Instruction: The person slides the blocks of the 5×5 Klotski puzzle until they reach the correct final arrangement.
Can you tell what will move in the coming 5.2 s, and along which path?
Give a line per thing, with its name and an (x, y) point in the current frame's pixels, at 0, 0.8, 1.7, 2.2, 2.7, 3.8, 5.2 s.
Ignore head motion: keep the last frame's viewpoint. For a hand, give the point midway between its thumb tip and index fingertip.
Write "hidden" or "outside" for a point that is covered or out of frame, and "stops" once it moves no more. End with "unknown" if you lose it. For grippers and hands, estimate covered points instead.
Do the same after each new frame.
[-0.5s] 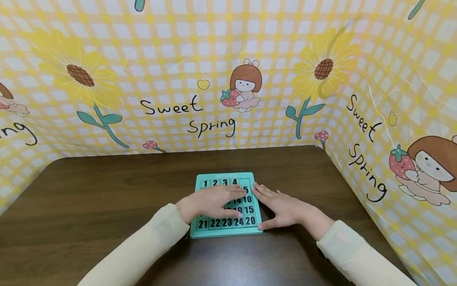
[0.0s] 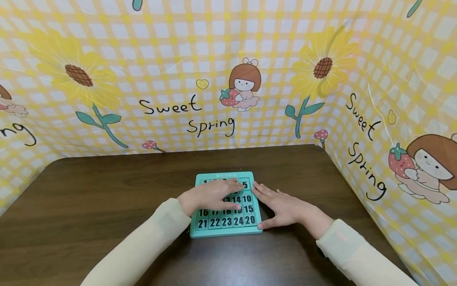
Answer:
teal number 10 tile: (246, 199) (246, 199) (246, 197) (246, 190) stops
teal number 15 tile: (248, 209) (248, 209) (248, 209) (248, 209) (248, 209) (247, 199) (247, 199)

